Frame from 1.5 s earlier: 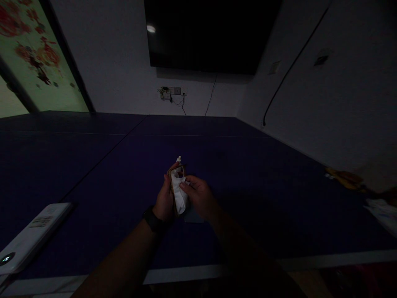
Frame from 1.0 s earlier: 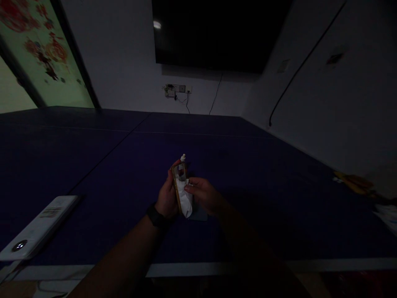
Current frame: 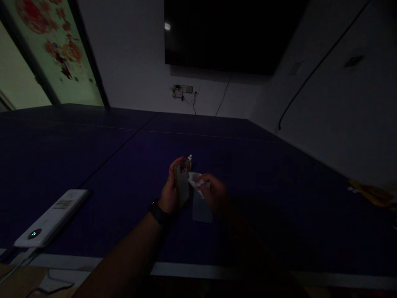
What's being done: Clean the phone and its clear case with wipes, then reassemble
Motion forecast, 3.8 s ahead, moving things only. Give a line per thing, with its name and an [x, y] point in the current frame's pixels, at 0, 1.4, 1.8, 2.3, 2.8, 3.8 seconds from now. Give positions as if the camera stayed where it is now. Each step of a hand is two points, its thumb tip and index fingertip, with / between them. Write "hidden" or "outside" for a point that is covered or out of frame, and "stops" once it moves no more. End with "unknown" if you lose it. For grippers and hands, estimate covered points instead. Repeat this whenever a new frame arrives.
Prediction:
clear phone case: [182, 183] [177, 204] [176, 202] [175, 199] [169, 190] hidden
white wipe: [197, 182] [189, 187] [184, 190] [175, 212] [217, 174] [214, 174]
left hand: [170, 166]/[181, 159] [185, 170]/[188, 180] [184, 168]/[189, 179] [183, 169]/[190, 179] [170, 167]/[180, 171] [190, 184]/[180, 185]
right hand: [197, 184]/[195, 185] [189, 198]/[185, 201] [183, 207]/[178, 211] [180, 220]/[176, 227] [220, 169]/[220, 169] [217, 169]/[217, 169]

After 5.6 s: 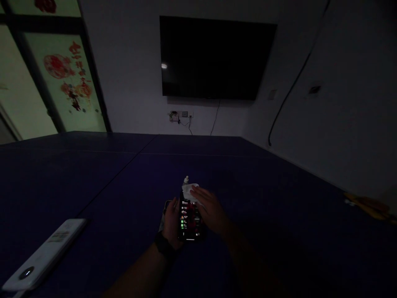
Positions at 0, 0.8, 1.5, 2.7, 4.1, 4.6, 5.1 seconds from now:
white wipe: [190, 192] [193, 192] [192, 189] [188, 204] [180, 210] [182, 220] [193, 199]
blue smartphone: [190, 218] [190, 217] [190, 216] [189, 219] [189, 226] [187, 207] [183, 212]
left hand: [180, 195]/[193, 196] [182, 196]/[196, 198] [180, 195]/[194, 193] [175, 195]/[192, 193] [174, 198]/[193, 197] [168, 196]/[188, 191] [164, 195]/[180, 188]
right hand: [196, 203]/[187, 193] [200, 197]/[192, 191] [198, 202]/[189, 194] [197, 206]/[186, 202] [192, 212]/[179, 211] [192, 225]/[175, 225] [203, 204]/[190, 200]

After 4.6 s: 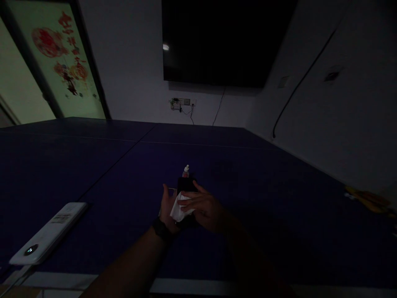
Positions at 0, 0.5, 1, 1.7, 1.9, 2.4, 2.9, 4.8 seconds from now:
white wipe: [181, 207] [193, 188] [183, 191] [179, 204] [176, 216] [187, 206] [201, 188] [186, 196]
blue smartphone: [187, 195] [183, 200] [183, 203] [177, 192] [178, 192] [175, 193] [179, 196] hidden
left hand: [168, 184]/[188, 180] [164, 183]/[181, 176] [163, 182]/[179, 176] [159, 182]/[176, 176] [160, 182]/[177, 176] [158, 182]/[173, 174] [164, 180]/[179, 174] unknown
right hand: [192, 212]/[174, 212] [203, 192]/[190, 188] [195, 205]/[180, 198] [190, 216]/[174, 214] [190, 217]/[175, 219] [196, 212]/[182, 212] [207, 186]/[197, 183] [197, 200]/[182, 196]

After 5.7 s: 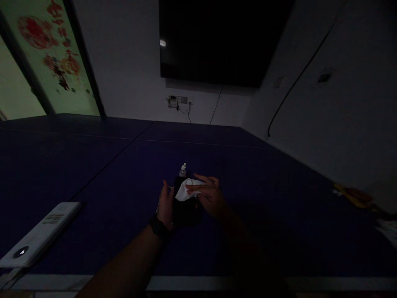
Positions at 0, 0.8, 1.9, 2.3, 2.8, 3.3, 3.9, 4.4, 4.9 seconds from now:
white wipe: [187, 189] [191, 178] [185, 181] [182, 181] [187, 193] [185, 183] [186, 179] [183, 186] [186, 195]
blue smartphone: [185, 205] [185, 202] [187, 207] [185, 207] [187, 211] [185, 206] [184, 203] [180, 200] [179, 194]
right hand: [196, 194]/[183, 191] [199, 189]/[188, 181] [194, 192]/[180, 186] [193, 195]/[179, 187] [193, 195]/[180, 193] [196, 192]/[184, 188] [197, 191]/[185, 186] [194, 196]/[181, 192] [194, 198]/[180, 195]

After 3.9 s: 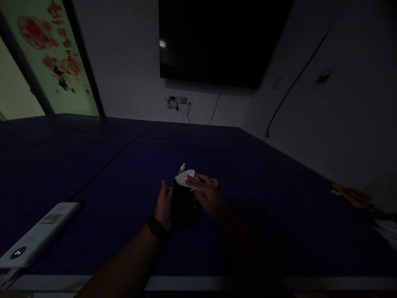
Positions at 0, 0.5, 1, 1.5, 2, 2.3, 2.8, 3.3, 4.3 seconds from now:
white wipe: [185, 179] [182, 186] [185, 195] [186, 188] [178, 195] [178, 197] [191, 191] [203, 180] [182, 181]
blue smartphone: [183, 203] [179, 200] [178, 194] [174, 196] [170, 189] [169, 189] [181, 198] [182, 200] [190, 206]
left hand: [168, 180]/[190, 180] [164, 179]/[185, 179] [163, 178]/[184, 178] [158, 179]/[180, 177] [156, 179]/[176, 177] [155, 179]/[176, 177] [163, 178]/[185, 178] [168, 179]/[191, 183] [189, 194]/[194, 186]
right hand: [196, 191]/[184, 187] [193, 196]/[181, 192] [193, 198]/[180, 195] [197, 191]/[185, 188] [191, 204]/[177, 202] [192, 204]/[178, 203] [196, 187]/[187, 184] [209, 176]/[208, 176] [197, 189]/[185, 182]

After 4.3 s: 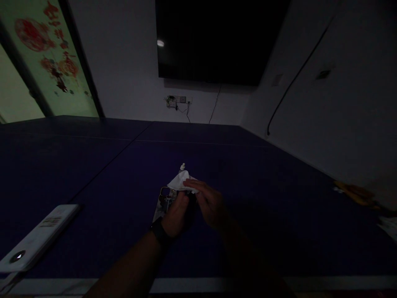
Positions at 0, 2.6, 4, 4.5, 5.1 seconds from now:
white wipe: [181, 181] [177, 198] [174, 214] [183, 182] [202, 174]
blue smartphone: [190, 206] [182, 220] [185, 222] [184, 205] [187, 204]
left hand: [189, 194]/[194, 186] [185, 188]/[190, 198] [183, 187]/[186, 197] [188, 187]/[190, 187] [175, 181]/[191, 185]
right hand: [197, 188]/[185, 182] [192, 203]/[176, 201] [191, 210]/[175, 214] [196, 190]/[185, 185] [207, 177]/[202, 170]

